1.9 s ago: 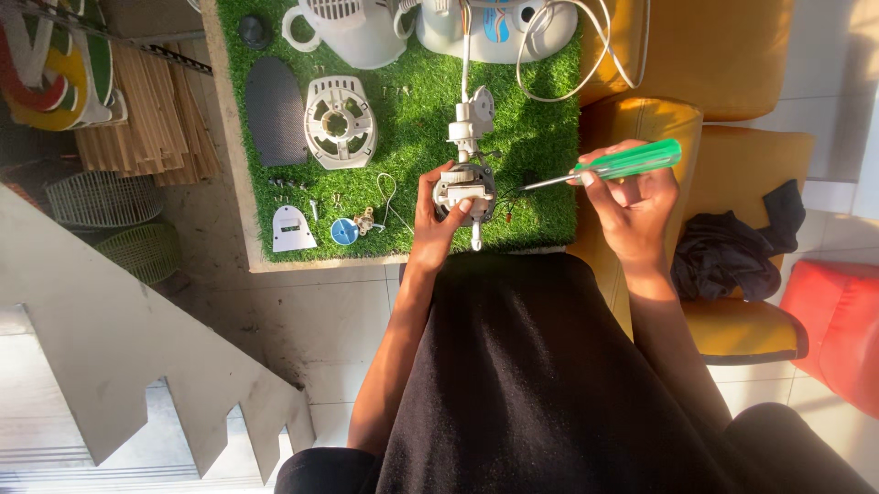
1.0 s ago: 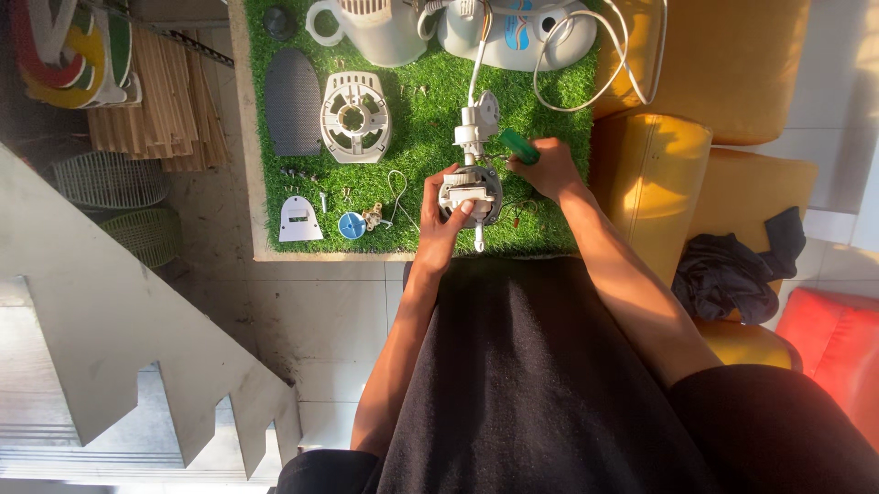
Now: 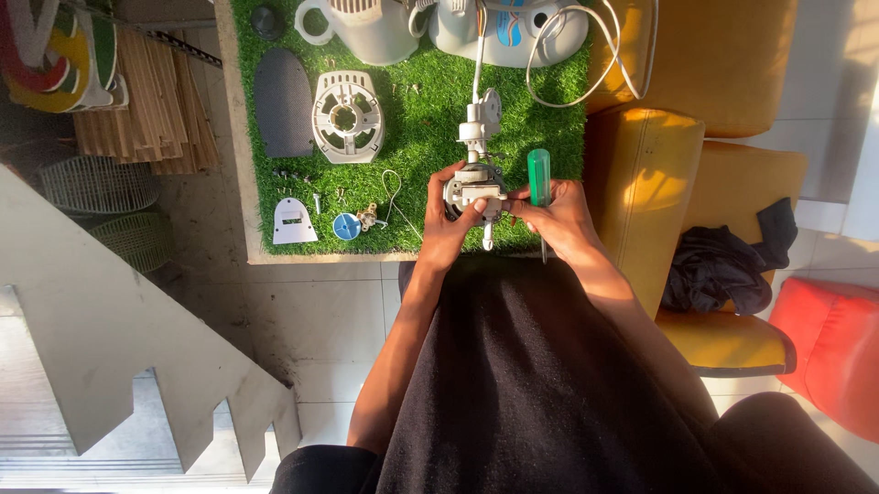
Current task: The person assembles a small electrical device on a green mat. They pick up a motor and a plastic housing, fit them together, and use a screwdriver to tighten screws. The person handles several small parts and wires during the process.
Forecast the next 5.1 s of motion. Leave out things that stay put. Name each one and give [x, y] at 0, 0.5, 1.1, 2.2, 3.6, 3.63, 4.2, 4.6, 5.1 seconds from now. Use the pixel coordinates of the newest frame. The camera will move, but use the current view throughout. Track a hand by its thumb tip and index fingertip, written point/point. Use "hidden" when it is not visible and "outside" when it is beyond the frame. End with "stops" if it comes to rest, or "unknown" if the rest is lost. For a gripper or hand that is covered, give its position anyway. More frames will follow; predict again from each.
green-handled screwdriver: [540, 189] [540, 187] [536, 191] [546, 190] [554, 197] [553, 199] [546, 182] [517, 196] [528, 211]
right hand: [508, 203]/[513, 200] [514, 199]/[515, 199] [513, 198]/[510, 195] [523, 192]/[523, 191] [513, 199]/[527, 186] [512, 197]/[527, 182] [522, 195]/[546, 147] [535, 211]/[539, 152] [527, 219]/[551, 195]

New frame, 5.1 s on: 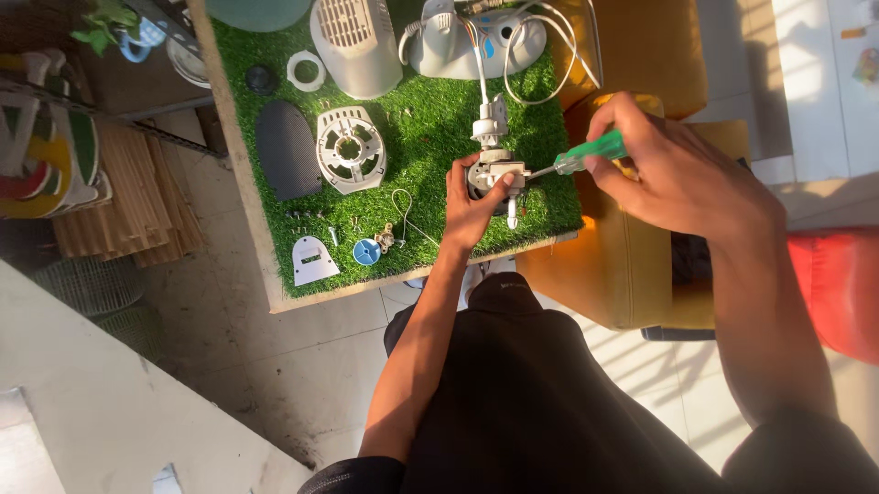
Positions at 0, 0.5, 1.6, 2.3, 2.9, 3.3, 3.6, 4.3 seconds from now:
green-handled screwdriver: [584, 155] [608, 158] [591, 148] [576, 136] [578, 141] [578, 145] [583, 153] [584, 164]
left hand: [511, 178]/[481, 158] [508, 176]/[487, 158] [506, 176]/[484, 152] [493, 173]/[482, 146] [495, 173]/[479, 146] [504, 176]/[485, 146] [515, 178]/[493, 143] [517, 186]/[494, 148]
right hand: [586, 160]/[601, 137] [607, 153]/[608, 132] [578, 166]/[582, 131] [561, 150]/[574, 109] [562, 155]/[564, 121] [583, 161]/[579, 128] [584, 163]/[596, 120] [583, 170]/[586, 144]

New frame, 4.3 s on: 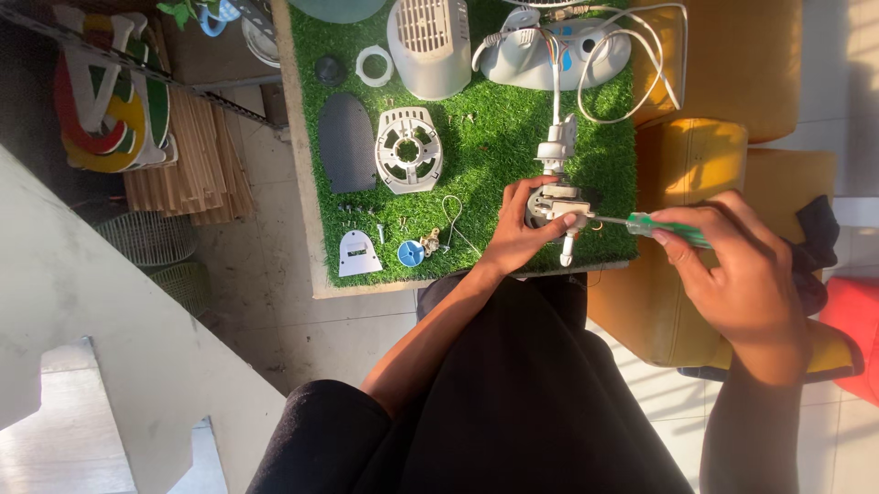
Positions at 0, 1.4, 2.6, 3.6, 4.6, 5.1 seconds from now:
green-handled screwdriver: [659, 228] [653, 235] [646, 237] [643, 248] [652, 263] [653, 264]
right hand: [656, 233]/[664, 209] [662, 237]/[662, 206] [647, 241]/[656, 223] [639, 253]/[655, 238] [661, 279]/[675, 259] [659, 271]/[675, 271]

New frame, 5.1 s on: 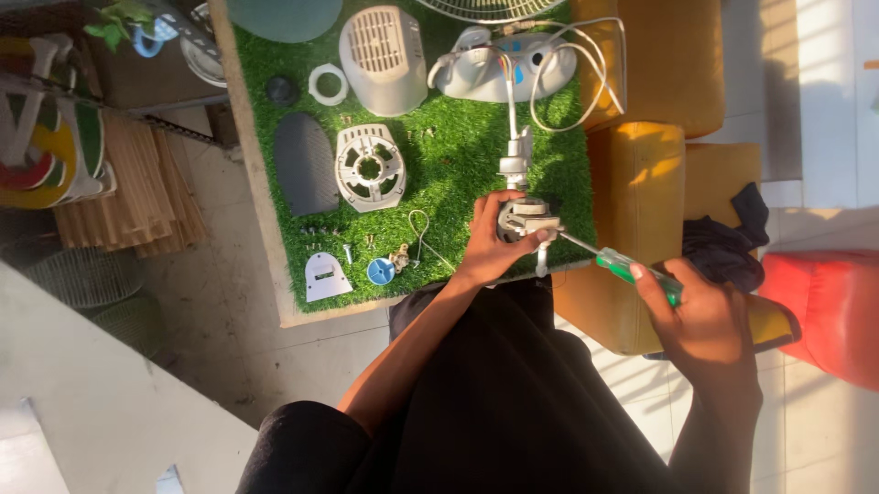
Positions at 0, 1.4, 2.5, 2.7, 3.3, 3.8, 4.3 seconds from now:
green-handled screwdriver: [629, 270] [603, 295] [638, 245] [610, 240] [613, 199] [620, 182] [623, 174]
fan motor with white gearbox: [527, 222] [516, 234] [510, 215] [507, 213] [515, 200] stops
left hand: [545, 237]/[521, 197] [528, 257]/[513, 205] [517, 226]/[507, 190] [513, 218]/[503, 187] [525, 197]/[507, 172] [519, 191]/[500, 168] [524, 189]/[508, 171]
right hand: [635, 277]/[650, 275] [597, 311]/[619, 295] [620, 259]/[628, 217] [598, 251]/[610, 225] [590, 216]/[605, 186] [590, 194]/[614, 153] [613, 190]/[615, 142]

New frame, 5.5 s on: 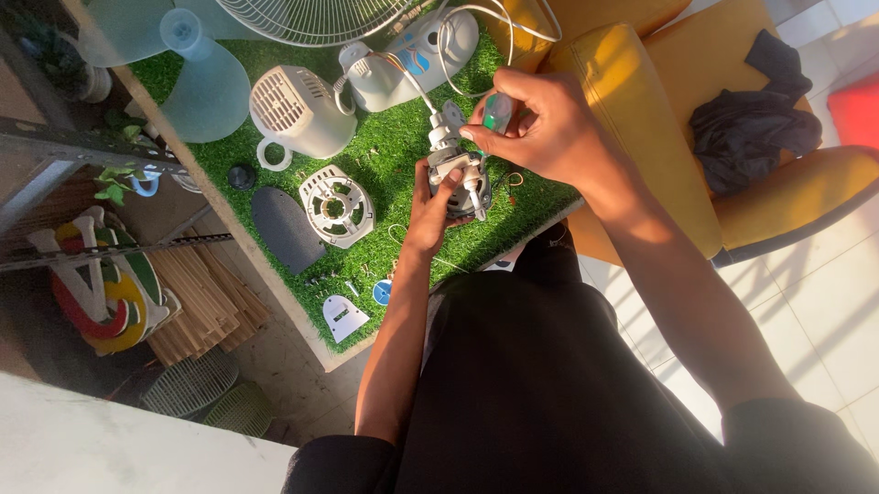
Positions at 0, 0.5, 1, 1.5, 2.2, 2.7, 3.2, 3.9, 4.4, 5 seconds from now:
green-handled screwdriver: [494, 118] [484, 125] [484, 120] [485, 128] [500, 118] [495, 119] [512, 109] [517, 126] [511, 114] [532, 127]
left hand: [454, 171]/[445, 160] [455, 172]/[445, 160] [455, 170]/[445, 161] [460, 171]/[450, 159] [464, 171]/[452, 158] [465, 169]/[452, 157] [465, 174]/[455, 160] [468, 179]/[453, 159] [463, 180]/[452, 162] [471, 185]/[459, 165]
right hand: [463, 135]/[490, 118] [472, 153]/[480, 112] [477, 141]/[453, 117] [461, 156]/[464, 137] [457, 105]/[484, 147] [466, 126]/[478, 137] [475, 97]/[510, 130] [494, 105]/[501, 118] [469, 113]/[501, 149] [493, 100]/[520, 144]

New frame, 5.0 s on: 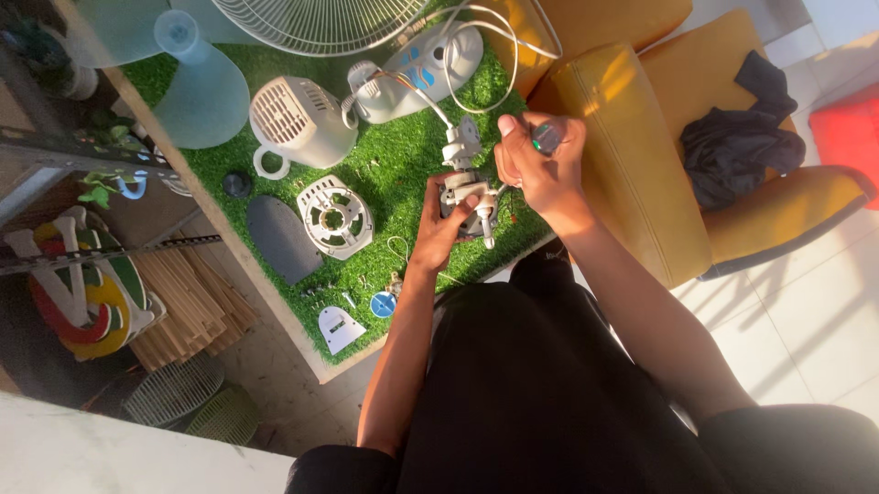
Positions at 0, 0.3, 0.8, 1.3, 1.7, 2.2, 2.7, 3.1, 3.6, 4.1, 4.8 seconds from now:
green-handled screwdriver: [540, 143] [544, 152] [536, 160] [532, 205] [547, 187] [386, 144] [384, 146] [369, 147] [392, 124] [537, 164] [533, 151]
fan motor with white gearbox: [467, 199] [468, 195] [463, 190] [489, 204] [492, 211] [499, 219] [492, 224] [491, 224] [493, 220] [498, 219] [506, 205]
left hand: [474, 197]/[460, 177] [477, 191]/[461, 173] [463, 195]/[450, 173] [495, 221]/[475, 182] [489, 229]/[470, 188] [499, 241]/[485, 199] [493, 241]/[478, 202] [492, 242]/[478, 201] [495, 238]/[481, 198] [504, 234]/[488, 194] [502, 219]/[481, 190]
right hand: [503, 116]/[528, 159] [511, 118]/[531, 161] [494, 161]/[493, 137] [495, 217]/[488, 182] [515, 203]/[501, 176] [394, 153]/[394, 146] [391, 154]/[391, 145] [375, 164]/[377, 155] [381, 159]/[380, 146] [516, 193]/[514, 186] [509, 172]/[503, 168]

